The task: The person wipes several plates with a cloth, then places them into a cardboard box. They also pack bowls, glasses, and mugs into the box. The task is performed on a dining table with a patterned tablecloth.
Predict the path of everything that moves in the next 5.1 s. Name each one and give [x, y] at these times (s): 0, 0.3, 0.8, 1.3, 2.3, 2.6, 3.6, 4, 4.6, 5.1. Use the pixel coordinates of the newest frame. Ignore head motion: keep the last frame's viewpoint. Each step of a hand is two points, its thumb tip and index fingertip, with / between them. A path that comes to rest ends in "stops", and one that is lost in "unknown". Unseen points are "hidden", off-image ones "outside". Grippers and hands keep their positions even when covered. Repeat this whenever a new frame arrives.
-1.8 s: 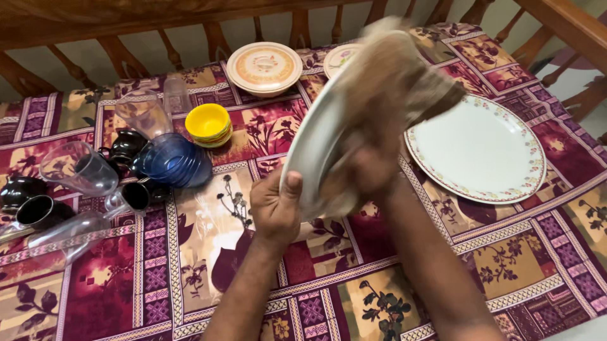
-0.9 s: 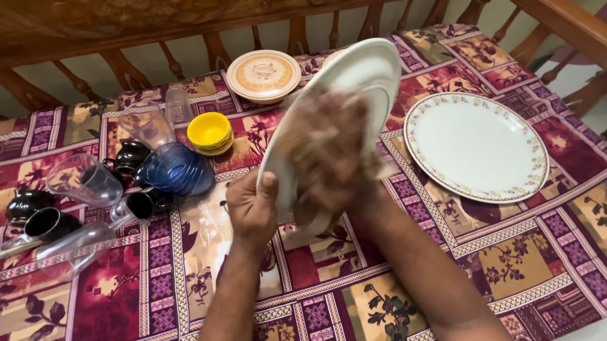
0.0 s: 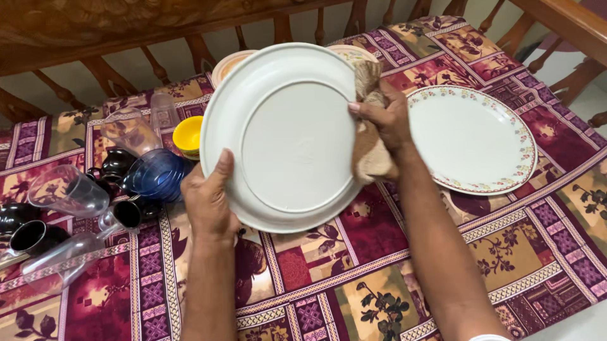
white oval platter with floral rim: [286, 138] [211, 92] [265, 133] [237, 82] [232, 92] [328, 126] [338, 112] [310, 89] [295, 154] [290, 153]
brown and beige checked cloth: [370, 128] [301, 168] [351, 133] [321, 151] [313, 138] [328, 136] [356, 215] [417, 151] [353, 110] [275, 117]
left hand: [226, 156]/[231, 148] [190, 186]/[189, 166] [193, 147]/[218, 145] [248, 170]/[254, 153] [167, 170]/[194, 147] [256, 190]/[266, 189] [309, 187]/[313, 170] [258, 160]/[249, 140] [229, 162]/[257, 164] [223, 165]/[254, 175]
right hand: [357, 103]/[356, 80] [315, 134]/[311, 130] [340, 108]/[334, 101] [327, 109]/[315, 108] [313, 131]/[327, 86] [292, 177]/[295, 110] [348, 123]/[350, 106] [405, 86]/[396, 74] [392, 90]/[370, 79] [244, 141]/[258, 89]

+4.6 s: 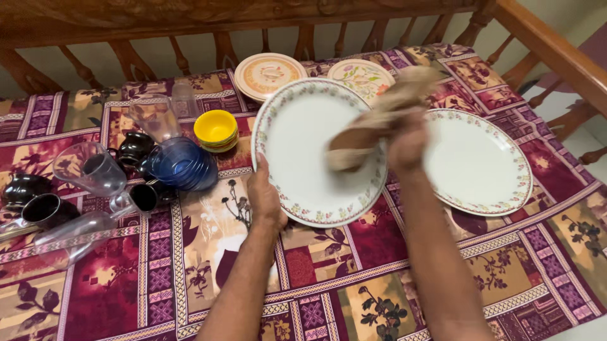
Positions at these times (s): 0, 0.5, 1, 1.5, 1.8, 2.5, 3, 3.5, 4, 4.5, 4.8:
white oval platter with floral rim: [320, 153] [319, 152] [322, 145] [315, 147] [323, 154] [316, 151] [319, 154] [323, 161] [321, 161] [319, 168] [310, 154]
brown and beige checked cloth: [381, 118] [311, 116] [376, 121] [363, 173] [303, 119] [319, 115] [371, 164] [314, 194] [341, 130] [323, 207] [356, 193]
left hand: [257, 154]/[281, 159] [252, 156]/[276, 169] [253, 156]/[282, 170] [236, 153]/[272, 149] [249, 156]/[271, 165] [252, 154]/[270, 171] [250, 150]/[278, 159] [235, 159]/[267, 148] [260, 151]/[277, 166] [252, 155]/[272, 156] [251, 157]/[269, 155]
right hand: [421, 104]/[401, 91] [273, 136]/[292, 87] [362, 111]/[381, 89] [337, 194]/[334, 182] [281, 137]/[282, 110] [287, 124]/[290, 112] [347, 168]/[351, 142] [300, 217]/[279, 187] [305, 129]/[316, 111] [315, 246]/[294, 201] [386, 210]/[369, 185]

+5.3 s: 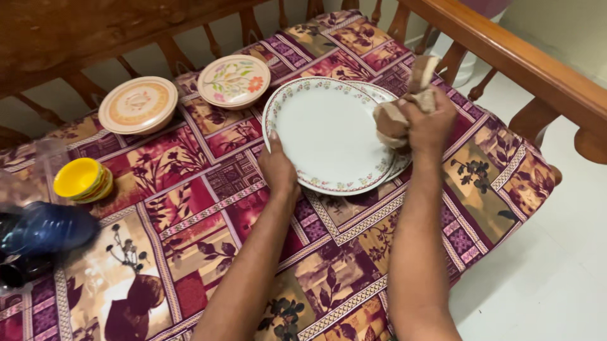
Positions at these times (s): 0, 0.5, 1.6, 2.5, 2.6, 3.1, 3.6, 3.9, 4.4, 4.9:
white oval platter with floral rim: [329, 135] [357, 130] [374, 140] stops
brown and beige checked cloth: [404, 109] [348, 135] [365, 142] [365, 142] [365, 142] [365, 142] [365, 142] [365, 142] [365, 142] [349, 137]
cardboard box: hidden hidden outside [97, 180] [158, 189] [183, 221] [187, 217] [196, 212] [201, 208] [189, 210]
left hand: [272, 135]/[282, 136] [308, 135]/[291, 152] outside [76, 279]/[54, 290] [156, 287]/[138, 282] [179, 304]/[155, 268] [129, 196]/[99, 157] [108, 158]/[52, 89] [108, 168]/[65, 107] [345, 154]/[331, 111]
right hand: [404, 102]/[415, 90] [340, 128]/[347, 107] outside [283, 110]/[289, 80] [306, 152]/[308, 117] [289, 154]/[285, 115] [252, 132]/[229, 80] [239, 125]/[214, 55] [256, 91]/[274, 43] [357, 148]/[359, 116]

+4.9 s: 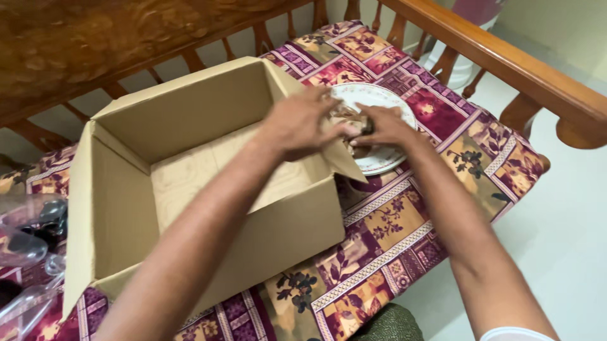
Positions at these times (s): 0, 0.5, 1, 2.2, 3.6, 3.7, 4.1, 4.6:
white oval platter with floral rim: [368, 125] [368, 125] [354, 126] [284, 26] [228, 189] [228, 190] [202, 200] [202, 200]
white oval platter with floral rim: hidden [365, 169] [365, 171] [284, 119] hidden hidden hidden hidden
brown and beige checked cloth: [351, 126] [472, 133] [374, 155] stops
left hand: [347, 133]/[334, 97] [341, 175]/[326, 155] [352, 170]/[337, 151] [128, 35]/[94, 36] [176, 199]/[176, 191] [175, 195]/[176, 187] [151, 164]/[155, 153] [109, 167]/[74, 156]
right hand: [359, 136]/[360, 107] [422, 111]/[446, 93] [404, 111]/[420, 93] outside [270, 165]/[276, 161] [269, 162]/[274, 158] [264, 112]/[263, 106] [282, 110]/[291, 98]

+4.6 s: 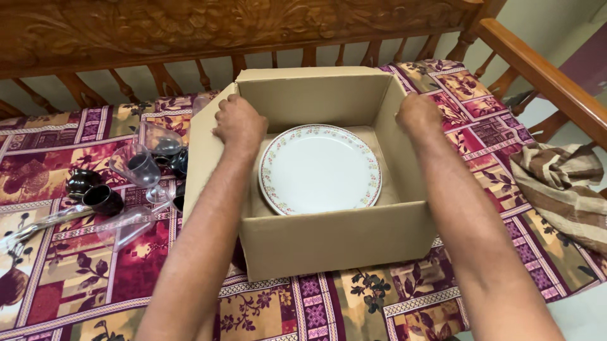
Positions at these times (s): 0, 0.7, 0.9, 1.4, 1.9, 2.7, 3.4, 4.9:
white oval platter with floral rim: [321, 172] [428, 177] [429, 168] [426, 164] stops
cardboard box: [327, 173] [437, 167] [437, 163] [438, 158] stops
stack of small yellow bowls: hidden [231, 132] [231, 132] [231, 132] [231, 132] [274, 64] [375, 109] [366, 113]
left hand: [255, 119]/[232, 101] [356, 122]/[355, 121] [354, 113]/[352, 113] [292, 113]/[278, 101] [217, 135]/[209, 130] [279, 83]/[257, 59] [356, 122]/[361, 110] [338, 86]/[329, 81]
right hand: [399, 116]/[410, 109] [518, 116]/[528, 109] [519, 110]/[530, 102] [390, 78]/[405, 55] [234, 130]/[252, 129] [288, 73]/[291, 70] [374, 116]/[378, 109] [367, 91]/[377, 82]

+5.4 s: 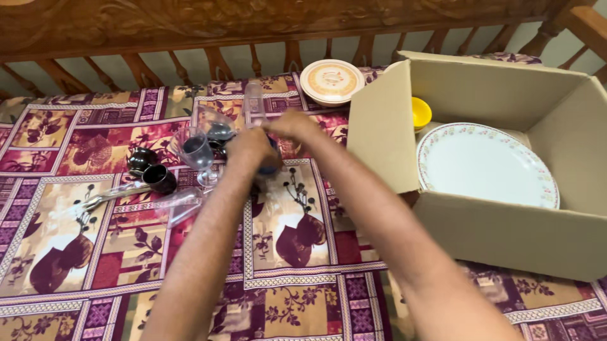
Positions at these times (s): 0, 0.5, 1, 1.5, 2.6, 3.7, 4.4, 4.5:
stack of translucent blue bowls: [266, 154] [271, 125] [437, 56] [434, 142] [414, 184] [420, 185] [426, 182] [427, 183]
left hand: [273, 163]/[258, 147] [292, 143]/[276, 134] [430, 89]/[431, 88] [420, 144]/[421, 134] [422, 130]/[418, 130] [416, 180]/[405, 171] [421, 170]/[424, 158] [422, 175]/[422, 160]
right hand: [257, 120]/[278, 130] [272, 117]/[271, 125] [441, 59]/[440, 66] [417, 124]/[408, 136] [406, 199]/[390, 177] [431, 184]/[401, 169] [441, 152]/[423, 134] [443, 162]/[428, 146]

